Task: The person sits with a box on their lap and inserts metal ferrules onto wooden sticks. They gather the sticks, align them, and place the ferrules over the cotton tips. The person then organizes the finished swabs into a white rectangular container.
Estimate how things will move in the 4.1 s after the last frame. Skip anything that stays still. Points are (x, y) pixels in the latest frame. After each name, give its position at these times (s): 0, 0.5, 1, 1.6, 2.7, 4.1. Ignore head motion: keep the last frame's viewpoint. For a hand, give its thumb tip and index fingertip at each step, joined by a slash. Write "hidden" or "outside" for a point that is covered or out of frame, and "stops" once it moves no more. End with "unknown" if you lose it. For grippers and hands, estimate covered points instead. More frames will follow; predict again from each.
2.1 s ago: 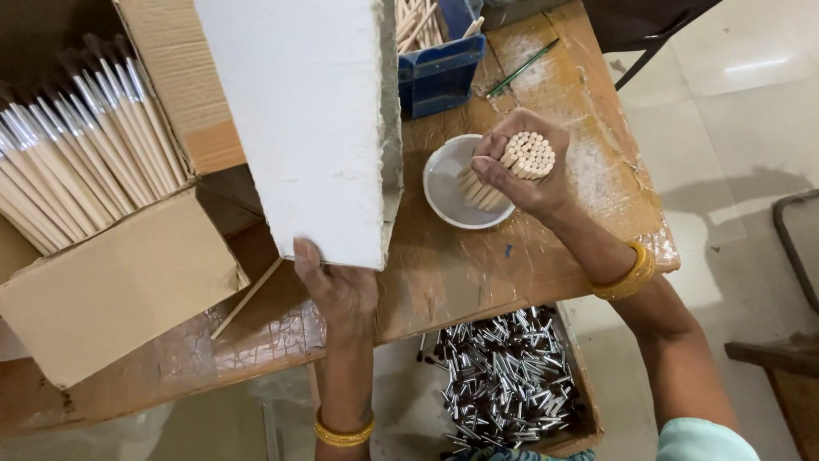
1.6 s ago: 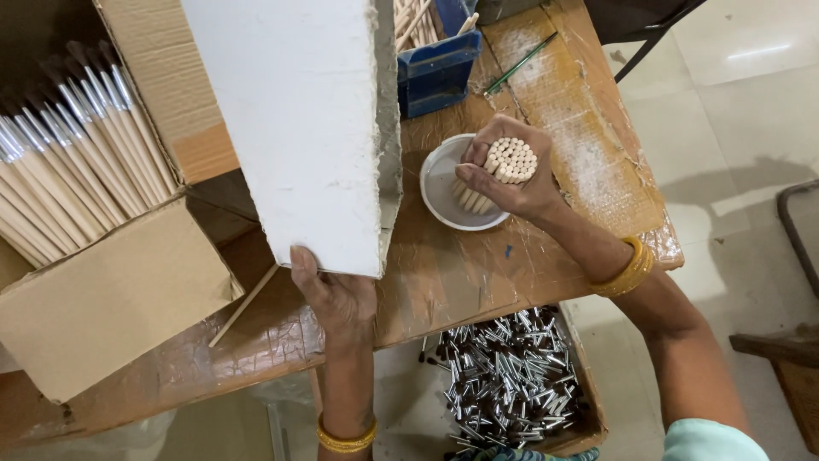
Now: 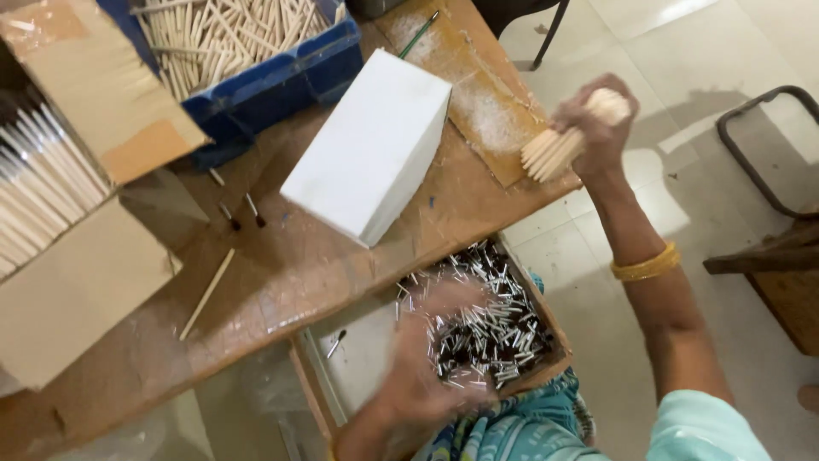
bundle of wooden sticks: (573, 136) (547, 202) (517, 243) (430, 404) (372, 372) (406, 387)
metal ferrule with dark bristles: hidden hidden hidden hidden (416, 303) (412, 342)
right hand: (559, 109)/(571, 111) (592, 158)/(592, 167) (560, 196)/(558, 195) outside (404, 311)/(405, 304) (410, 328)/(410, 332)

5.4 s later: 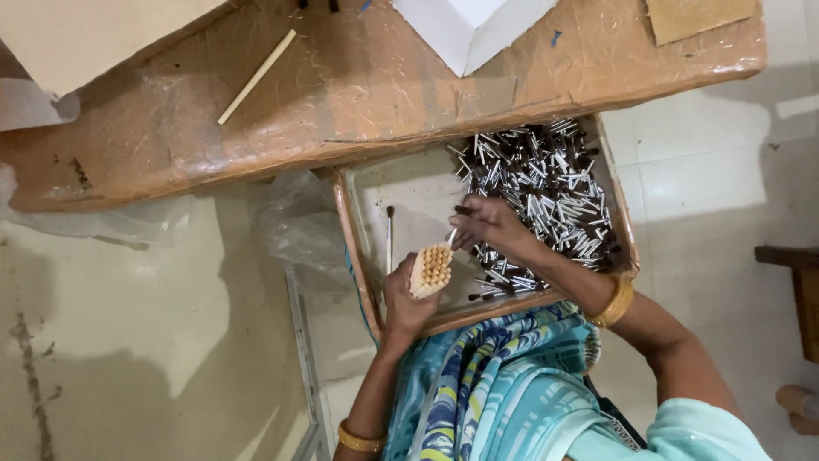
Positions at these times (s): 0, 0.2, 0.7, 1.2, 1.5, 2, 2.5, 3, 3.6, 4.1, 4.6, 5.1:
bundle of wooden sticks: (430, 271) (402, 274) (402, 287) (417, 268) (426, 271) (414, 267) (414, 281) (411, 286) (424, 283) (430, 256) (434, 261) (404, 272)
metal ferrule with dark bristles: (454, 232) (434, 236) (434, 236) (434, 236) (434, 236) (434, 236) hidden hidden hidden hidden hidden hidden
metal ferrule with dark bristles: hidden hidden (477, 186) (480, 214) (488, 220) (450, 231) hidden hidden hidden hidden hidden hidden
metal ferrule with dark bristles: hidden hidden hidden hidden hidden hidden hidden hidden (507, 222) (502, 214) (488, 225) (440, 217)
left hand: (439, 281)/(438, 257) (423, 284)/(417, 270) (432, 292)/(424, 279) (446, 277)/(444, 259) (449, 281)/(449, 262) (436, 273)/(426, 253) (437, 292)/(428, 288) (432, 296)/(424, 291) (451, 294)/(431, 276) (453, 266)/(453, 252) (469, 267)/(461, 248) (427, 284)/(419, 275)
right hand: (455, 219)/(456, 224) (461, 173)/(456, 156) (464, 191)/(465, 187) (482, 211)/(476, 215) (484, 221)/(479, 225) (475, 198)/(482, 167) (486, 186)/(474, 167) (481, 188)/(472, 170) (509, 222)/(500, 225) (510, 206)/(504, 209) (493, 213)/(488, 216) (467, 184)/(457, 176)

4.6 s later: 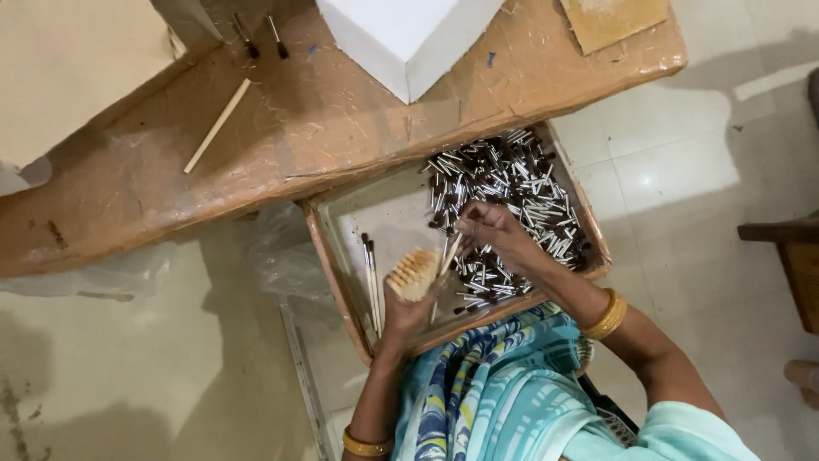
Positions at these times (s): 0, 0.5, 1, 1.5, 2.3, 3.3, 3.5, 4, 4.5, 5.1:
bundle of wooden sticks: (412, 277) (388, 290) (385, 276) (390, 289) (384, 274) (387, 295) (387, 272) (408, 274) (379, 291) (390, 274)
metal ferrule with dark bristles: (458, 236) (411, 234) (411, 234) (411, 234) (411, 234) hidden hidden hidden hidden hidden
metal ferrule with dark bristles: hidden hidden (435, 220) (432, 245) hidden hidden hidden hidden hidden hidden
metal ferrule with dark bristles: hidden hidden hidden hidden (432, 217) (425, 255) hidden hidden hidden hidden
metal ferrule with dark bristles: hidden hidden hidden hidden hidden hidden (445, 194) (438, 236) (417, 245) hidden
left hand: (446, 279)/(437, 261) (411, 299)/(402, 292) (412, 278)/(409, 269) (410, 297)/(403, 290) (409, 271)/(406, 261) (412, 294)/(402, 279) (410, 269)/(408, 259) (431, 273)/(423, 259) (404, 295)/(400, 293) (415, 272)/(416, 264)
right hand: (461, 224)/(459, 227) (438, 198)/(427, 192) (431, 217)/(425, 222) (432, 190)/(424, 179) (432, 216)/(428, 219) (438, 188)/(436, 179) (440, 197)/(438, 199) (440, 229)/(438, 236) (454, 179)/(447, 167) (445, 213)/(437, 218)

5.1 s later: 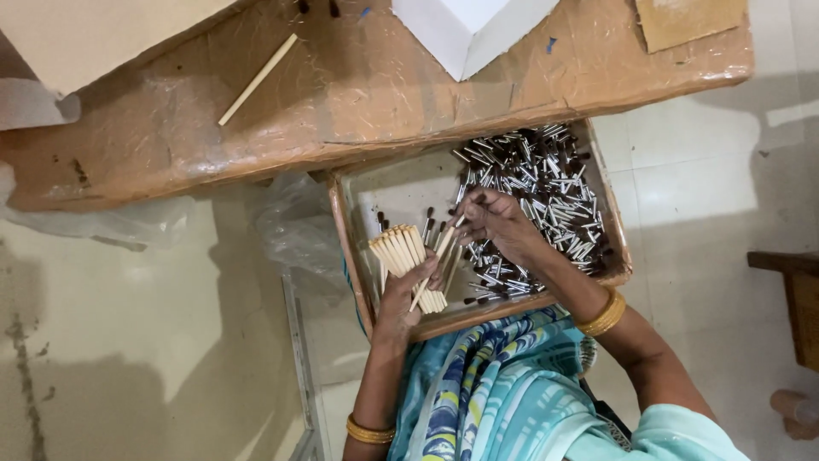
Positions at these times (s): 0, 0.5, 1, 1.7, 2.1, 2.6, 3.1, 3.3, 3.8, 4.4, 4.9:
bundle of wooden sticks: (406, 262) (408, 275) (399, 267) (433, 280) (414, 280) (397, 268) (404, 262) (431, 277) (446, 278) (404, 269) (407, 281)
metal ferrule with dark bristles: (468, 210) (442, 226) hidden hidden hidden hidden hidden hidden hidden hidden hidden
metal ferrule with dark bristles: hidden hidden (459, 193) (449, 224) hidden hidden hidden hidden hidden hidden hidden
metal ferrule with dark bristles: hidden hidden hidden hidden hidden (454, 199) (451, 226) (444, 231) (443, 219) (442, 210) (410, 211)
left hand: (431, 263)/(433, 255) (425, 283)/(414, 264) (423, 266)/(420, 258) (432, 286)/(424, 262) (418, 289)/(410, 275) (423, 267)/(421, 258) (436, 265)/(428, 255) (448, 275)/(431, 264) (453, 264)/(434, 260) (433, 265)/(430, 259) (415, 283)/(411, 264)
right hand: (469, 207)/(461, 211) (464, 189)/(477, 181) (455, 191)/(452, 192) (467, 206)/(455, 205) (462, 205)/(464, 202) (453, 192)/(451, 189) (455, 218)/(452, 224) (449, 221)/(449, 228) (448, 215)/(443, 221) (453, 230)/(444, 222) (517, 109)/(535, 76)

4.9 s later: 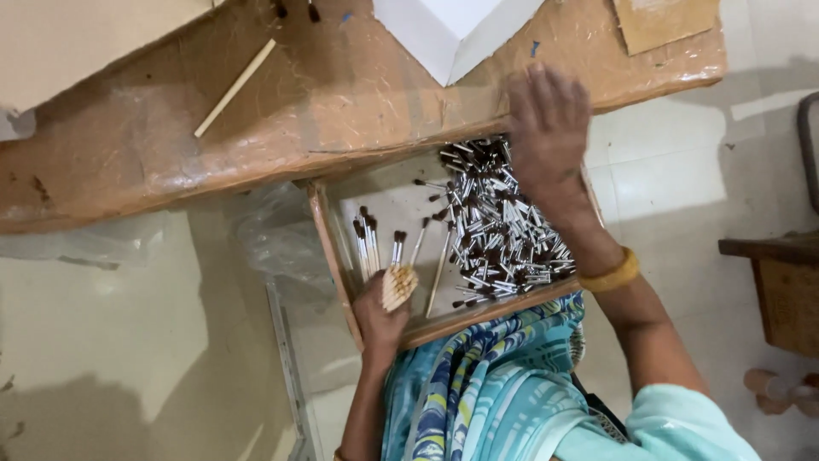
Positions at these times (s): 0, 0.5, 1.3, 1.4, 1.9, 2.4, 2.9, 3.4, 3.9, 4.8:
bundle of wooden sticks: (398, 288) (402, 283) (384, 278) (385, 277) (389, 271) (384, 276) (385, 291) (388, 280) (387, 296) (381, 278)
metal ferrule with dark bristles: hidden hidden (433, 212) (435, 219) (436, 233) (404, 231) stops
metal ferrule with dark bristles: hidden hidden hidden hidden hidden hidden hidden (442, 226) (425, 248) hidden
left hand: (406, 290)/(401, 271) (419, 288)/(407, 272) (406, 274)/(406, 265) (410, 276)/(411, 265) (425, 271)/(413, 262) (404, 273)/(395, 262) (409, 297)/(404, 289) (416, 279)/(413, 269) (408, 302)/(404, 293) (415, 264)/(404, 252)
right hand: (504, 114)/(522, 81) (540, 128)/(570, 73) (434, 210)/(428, 212) (439, 216)/(432, 216) (435, 231)/(435, 233) (443, 246)/(437, 243) (451, 202)/(436, 190) (444, 223)/(439, 225) (450, 189)/(447, 183) (452, 223)/(447, 222)

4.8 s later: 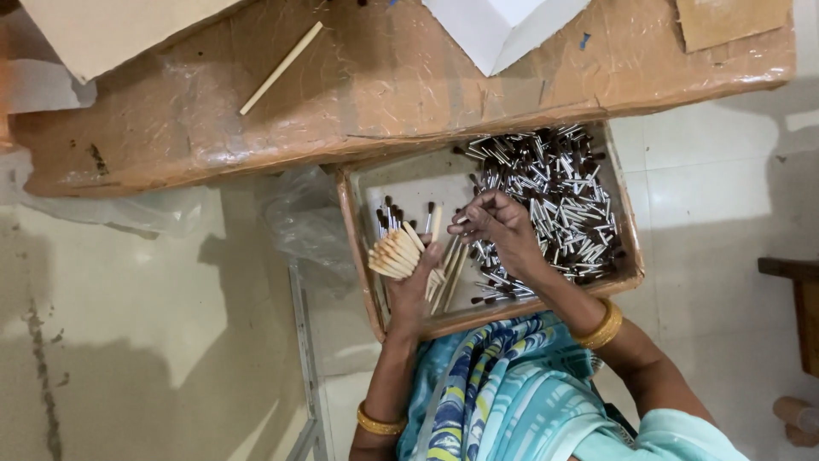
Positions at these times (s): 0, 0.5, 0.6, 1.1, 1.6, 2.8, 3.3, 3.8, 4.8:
bundle of wooden sticks: (401, 260) (375, 194) (375, 204) (349, 229) (391, 259) (407, 265) (395, 268) (404, 279) (404, 274)
metal ferrule with dark bristles: (466, 216) (470, 235) (469, 237) (475, 237) (463, 216) (460, 207) (424, 210) stops
left hand: (435, 249)/(425, 237) (371, 164)/(369, 146) (370, 173)/(369, 156) (386, 229)/(379, 217) (432, 262)/(422, 242) (441, 264)/(433, 246) (414, 261)/(404, 247) (427, 284)/(428, 280) (432, 273)/(434, 260)
right hand: (475, 211)/(470, 210) (467, 234)/(465, 234) (467, 239)/(466, 238) (477, 236)/(471, 236) (478, 202)/(467, 203) (451, 233)/(443, 236) (467, 199)/(470, 215) (486, 228)/(472, 213) (472, 209)/(467, 214)

